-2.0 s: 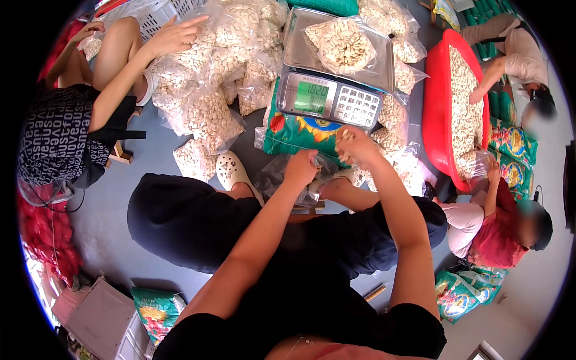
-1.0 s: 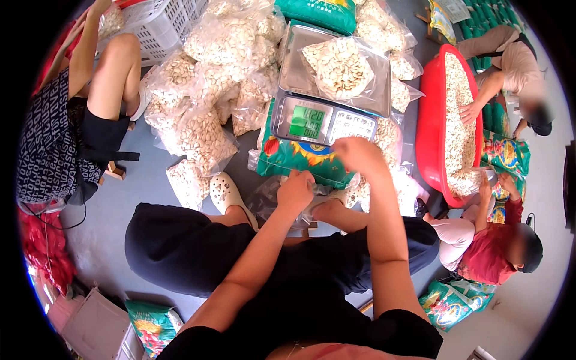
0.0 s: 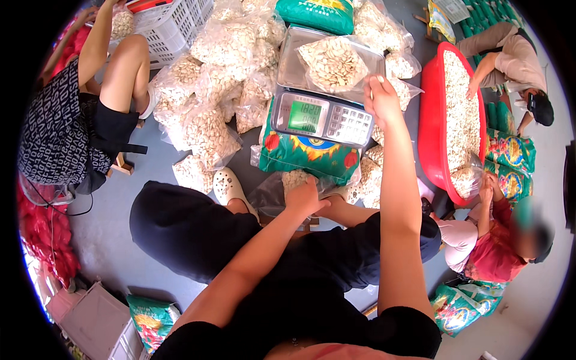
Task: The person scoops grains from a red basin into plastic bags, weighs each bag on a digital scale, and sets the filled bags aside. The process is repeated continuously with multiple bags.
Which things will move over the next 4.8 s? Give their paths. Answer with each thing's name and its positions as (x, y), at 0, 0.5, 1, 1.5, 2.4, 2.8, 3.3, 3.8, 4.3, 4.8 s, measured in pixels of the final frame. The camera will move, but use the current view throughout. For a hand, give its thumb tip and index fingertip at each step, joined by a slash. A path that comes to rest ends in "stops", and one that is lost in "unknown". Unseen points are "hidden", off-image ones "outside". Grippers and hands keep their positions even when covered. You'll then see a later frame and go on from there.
partly filled clear plastic bag: (288, 187) (294, 190) (296, 188) (291, 188) (295, 197) (287, 199) (289, 192) (294, 195) (295, 194) (286, 191)
left hand: (325, 201)/(310, 183) (303, 196)/(296, 193) (298, 184)/(299, 182) (312, 188)/(306, 192) (307, 189)/(311, 182) (299, 189)/(302, 176) (303, 198)/(312, 186) (276, 178)/(284, 167) (303, 175)/(306, 170) (318, 187)/(321, 182)
right hand: (370, 79)/(364, 81) (340, 149)/(342, 166) (344, 80)/(345, 80) (336, 56)/(338, 57) (324, 185)/(322, 187) (300, 180)/(301, 178) (294, 203)/(293, 198) (299, 203)/(303, 193) (334, 136)/(335, 133) (328, 57)/(343, 70)

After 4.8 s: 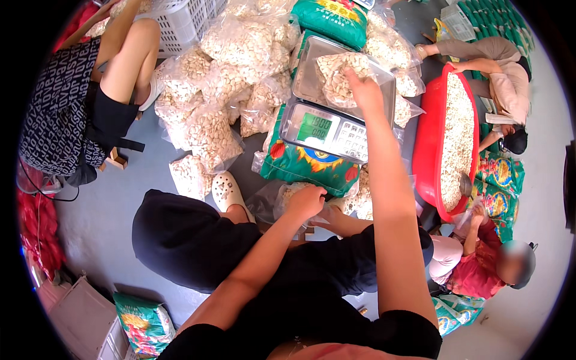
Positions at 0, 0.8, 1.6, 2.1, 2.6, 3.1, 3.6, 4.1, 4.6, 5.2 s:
clear plastic bag of seeds: (344, 78) (460, 179) (373, 139) (212, 60) (230, 63) hidden hidden hidden hidden hidden
clear plastic bag of seeds: hidden hidden hidden hidden hidden (397, 203) (390, 193) (430, 137) (351, 78) (351, 79)
partly filled clear plastic bag: (288, 200) (292, 204) (288, 202) (287, 201) (287, 198) (302, 194) (306, 193) (296, 205) (296, 200) (293, 198)
left hand: (321, 199)/(323, 194) (344, 190)/(347, 188) (332, 199)/(332, 199) (326, 195)/(325, 193) (322, 199)/(322, 196) (319, 205)/(319, 197) (307, 198)/(305, 193) (322, 202)/(321, 197) (324, 204)/(323, 200) (327, 204)/(327, 199)
right hand: (348, 73)/(359, 87) (528, 162)/(515, 178) (436, 73)/(429, 103) (251, 14)/(242, 24) (263, 67)/(263, 63) (425, 215)/(427, 213) (397, 191)/(396, 191) (455, 130)/(451, 125) (390, 67)/(390, 71) (397, 71)/(404, 71)

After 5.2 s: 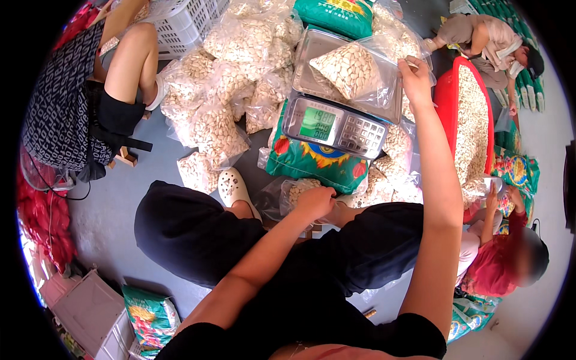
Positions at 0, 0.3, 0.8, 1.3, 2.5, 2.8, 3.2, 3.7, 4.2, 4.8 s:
partly filled clear plastic bag: (297, 195) (298, 196) (300, 196) (301, 197) (299, 199) (302, 202) (306, 198) (309, 198) stops
handful of pale seeds: hidden hidden hidden hidden (381, 61) (402, 99) (327, 213) hidden hidden hidden
left hand: (332, 201)/(332, 196) (331, 201)/(331, 197) (328, 199)/(328, 193) (323, 198)/(323, 192) (290, 177)/(285, 173) (300, 184)/(279, 181) (295, 194)/(291, 185) (301, 200)/(296, 189) (302, 200)/(301, 197) (302, 201)/(299, 196)
right hand: (398, 60)/(407, 60) (388, 63)/(399, 60) (404, 77)/(402, 75) (363, 76)/(362, 71) (385, 41)/(377, 45) (405, 77)/(395, 83) (316, 198)/(317, 203) (309, 192)/(307, 191) (384, 92)/(382, 90) (341, 66)/(350, 57)

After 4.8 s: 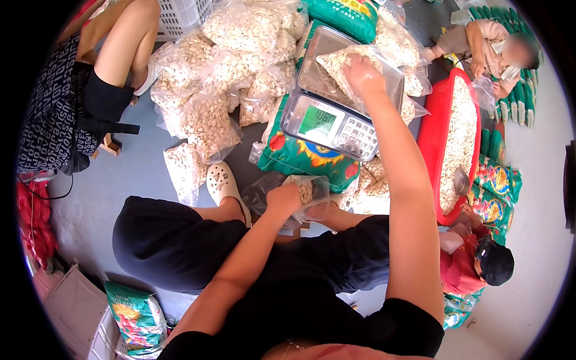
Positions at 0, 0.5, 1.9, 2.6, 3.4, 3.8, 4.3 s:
clear plastic bag of seeds: (349, 70) (349, 70) (349, 70) (353, 72) (208, 51) (234, 51) hidden
left hand: (295, 198)/(291, 193) (292, 198)/(287, 192) (290, 191)/(289, 185) (304, 194)/(301, 190) (307, 193)/(306, 190) (302, 193)/(299, 191) (285, 191)/(276, 182)
right hand: (347, 67)/(357, 58) (378, 62)/(375, 64) (317, 191)/(318, 192) (376, 61)/(375, 72) outside/(237, 5) (277, 49)/(271, 54) (411, 188)/(421, 187)

